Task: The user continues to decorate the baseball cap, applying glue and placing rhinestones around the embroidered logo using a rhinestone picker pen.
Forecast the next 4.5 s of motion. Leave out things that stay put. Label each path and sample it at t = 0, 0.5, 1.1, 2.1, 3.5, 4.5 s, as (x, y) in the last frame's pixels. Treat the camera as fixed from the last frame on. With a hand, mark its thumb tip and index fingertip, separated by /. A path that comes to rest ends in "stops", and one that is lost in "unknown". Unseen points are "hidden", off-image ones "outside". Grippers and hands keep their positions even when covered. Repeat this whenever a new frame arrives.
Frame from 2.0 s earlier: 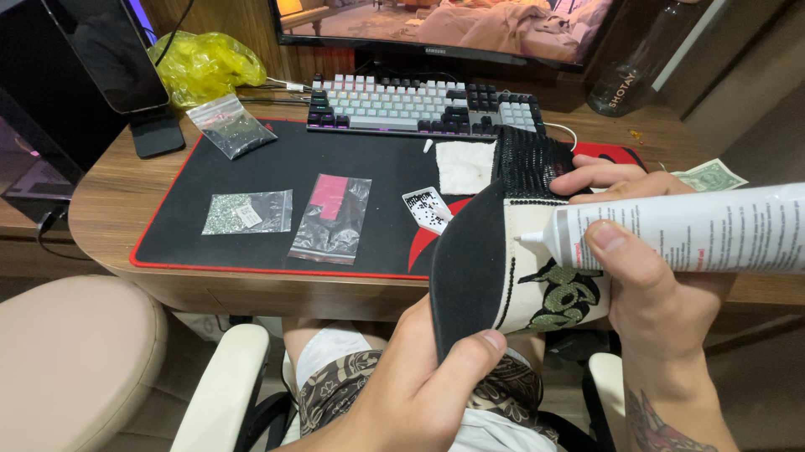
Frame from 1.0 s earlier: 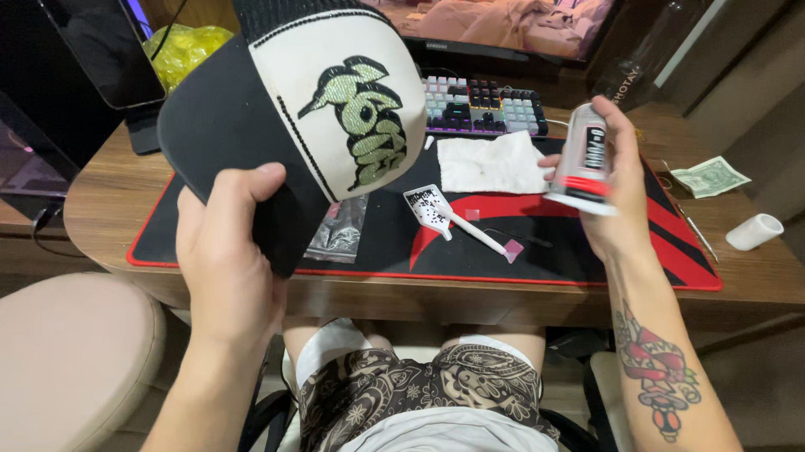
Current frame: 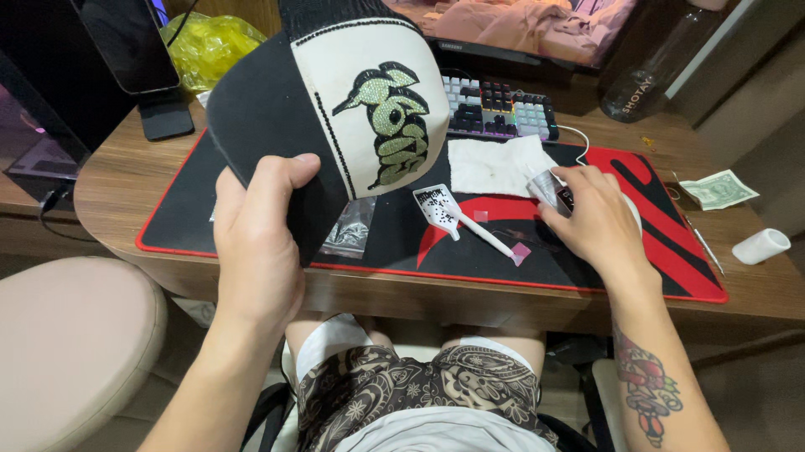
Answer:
black and white baseball cap: (333, 113) (352, 125) (330, 114) (337, 119) (354, 128) (537, 231)
white rhinestone picker pen: (485, 235) (485, 235) (515, 184) (489, 157) (524, 151) (719, 306)
left hand: (298, 164)/(287, 155) (322, 171)/(318, 166) (299, 160)/(291, 161) (307, 165)/(300, 159) (326, 171)/(325, 177) (503, 368)/(483, 272)
right hand: (543, 211)/(553, 174) (486, 224)/(495, 223) (520, 189)/(504, 142) (456, 177)/(457, 185) (480, 161)/(481, 167) (614, 246)/(630, 263)

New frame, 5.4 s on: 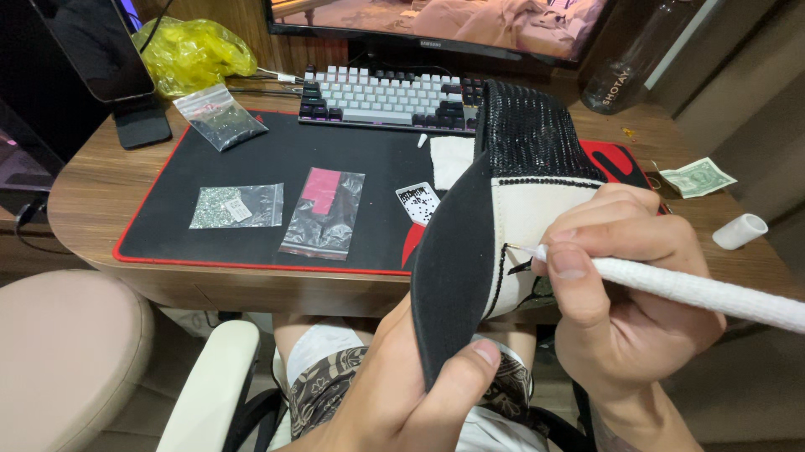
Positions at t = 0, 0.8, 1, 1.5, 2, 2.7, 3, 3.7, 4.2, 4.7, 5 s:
black and white baseball cap: (503, 226) (503, 226) (502, 227) (502, 227) (452, 177) (298, 114) (303, 114) (312, 120) (316, 124) (319, 124) (313, 121)
white rhinestone picker pen: (673, 285) (670, 286) (669, 286) (668, 287) (690, 224) (473, 156) (465, 154) (454, 153) (452, 154) (452, 154) (462, 150)
left hand: (478, 362)/(461, 252) (478, 362)/(460, 254) (481, 352)/(479, 243) (478, 355)/(472, 249) (416, 272)/(416, 259) (281, 178)/(284, 178) (287, 178)/(290, 179) (295, 181)/(293, 188) (300, 180)/(284, 202) (304, 181)/(289, 200) (298, 180)/(296, 188)
right hand: (562, 237)/(579, 252) (559, 238)/(577, 252) (557, 238)/(572, 254) (556, 239)/(574, 252) (627, 191)/(631, 210) (438, 176)/(438, 186) (430, 173)/(431, 183) (424, 173)/(426, 181) (419, 176)/(421, 188) (420, 174)/(421, 184) (425, 166)/(428, 178)

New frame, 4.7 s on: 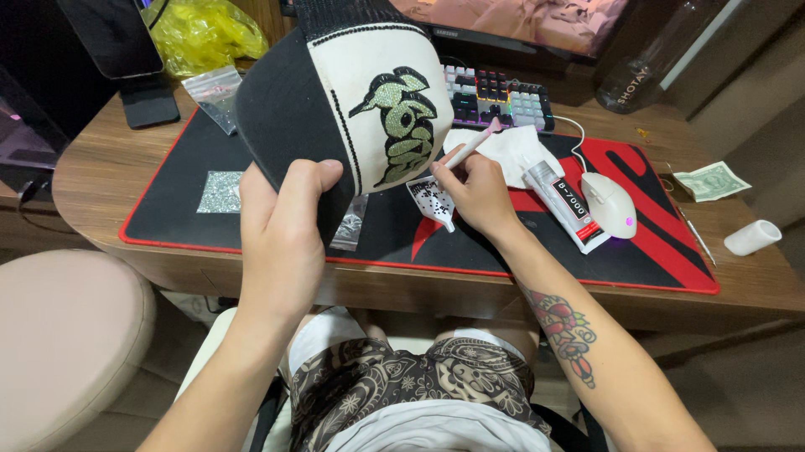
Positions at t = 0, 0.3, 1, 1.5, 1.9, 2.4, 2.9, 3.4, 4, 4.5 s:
black and white baseball cap: (343, 110) (336, 107) (354, 116) (501, 185) (519, 204) stops
white rhinestone picker pen: (468, 148) (479, 144) (539, 145) (678, 241) (682, 269) stops
left hand: (325, 169)/(309, 189) (318, 168)/(315, 176) (342, 178)/(344, 185) (469, 276)/(494, 242) (501, 314)/(513, 219) (502, 317)/(516, 216) (504, 316)/(514, 211) stops
right hand: (434, 167)/(435, 178) (440, 160)/(443, 172) (507, 142)/(506, 155) (569, 198)/(583, 212) (579, 213)/(584, 230) (574, 219)/(576, 231) (569, 216)/(576, 230) stops

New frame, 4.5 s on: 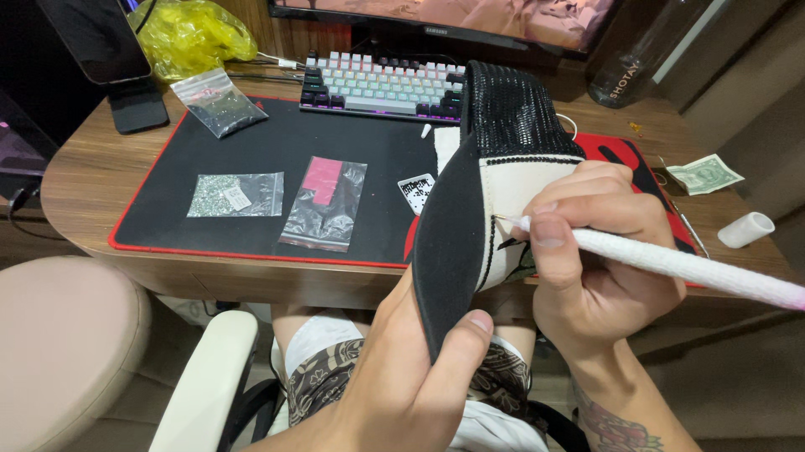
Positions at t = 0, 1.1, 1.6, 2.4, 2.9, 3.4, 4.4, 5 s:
black and white baseball cap: (493, 201) (494, 201) (493, 201) (259, 98) (280, 102) (288, 103) (301, 107) (305, 107)
white rhinestone picker pen: (654, 259) (653, 258) (653, 257) (504, 144) (460, 139) (444, 141) (461, 133) (461, 134)
left hand: (483, 311)/(488, 206) (482, 311)/(487, 205) (482, 311)/(490, 212) (251, 161)/(240, 163) (272, 170)/(278, 174) (277, 169)/(278, 174) (291, 171)/(284, 170) (294, 172)/(290, 183)
right hand: (544, 207)/(551, 223) (543, 209)/(551, 223) (543, 207)/(550, 223) (455, 155)/(459, 171) (423, 157)/(428, 168) (413, 164)/(417, 173) (432, 152)/(434, 161) (431, 152)/(434, 161)

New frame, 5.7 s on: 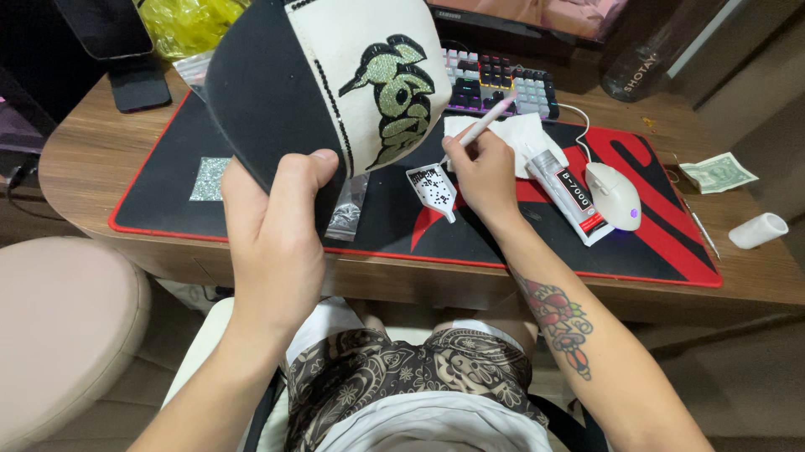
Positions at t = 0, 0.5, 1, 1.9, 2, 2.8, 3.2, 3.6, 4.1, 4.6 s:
black and white baseball cap: (327, 94) (448, 139) (524, 194) (518, 196) (519, 196) (516, 193) (493, 185) (451, 196) (413, 140) (386, 98)
white rhinestone picker pen: (481, 126) hidden hidden hidden hidden hidden hidden outside (629, 241) (521, 268)
left hand: (315, 163)/(312, 171) (419, 230)/(432, 213) (502, 319)/(490, 211) (500, 311)/(511, 206) (503, 311)/(510, 206) (496, 306)/(504, 198) (453, 257)/(448, 267) (328, 156)/(397, 142) (364, 181)/(364, 157) (383, 181)/(367, 127)
right hand: (447, 141)/(448, 149) (640, 148)/(637, 172) (606, 196)/(592, 221) (585, 192)/(583, 215) (581, 193)/(582, 214) (613, 190)/(613, 208) (682, 141)/(663, 170) (655, 132)/(639, 119) (528, 176)/(533, 153) (463, 235)/(455, 197)

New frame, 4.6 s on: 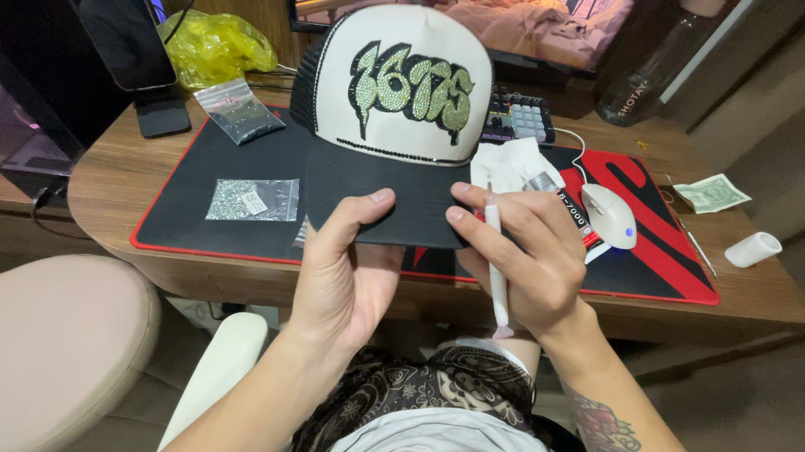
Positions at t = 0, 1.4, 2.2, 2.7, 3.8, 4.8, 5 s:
black and white baseball cap: (390, 126) (361, 117) (368, 129) (373, 134) (364, 161) (397, 153) (365, 132)
white rhinestone picker pen: (496, 264) (542, 222) (535, 213) (531, 219) (448, 205) stops
left hand: (387, 199)/(373, 150) (372, 177)/(346, 155) (387, 186)/(358, 162) (392, 191)/(364, 162) (419, 243)/(392, 207) (420, 232)/(399, 206) (367, 203)/(354, 178)
right hand: (460, 248)/(453, 213) (555, 212)/(537, 187) (543, 239)/(536, 197) (539, 240)/(535, 222) (500, 234)/(509, 217) (482, 195)/(451, 205) (531, 163)/(492, 172)

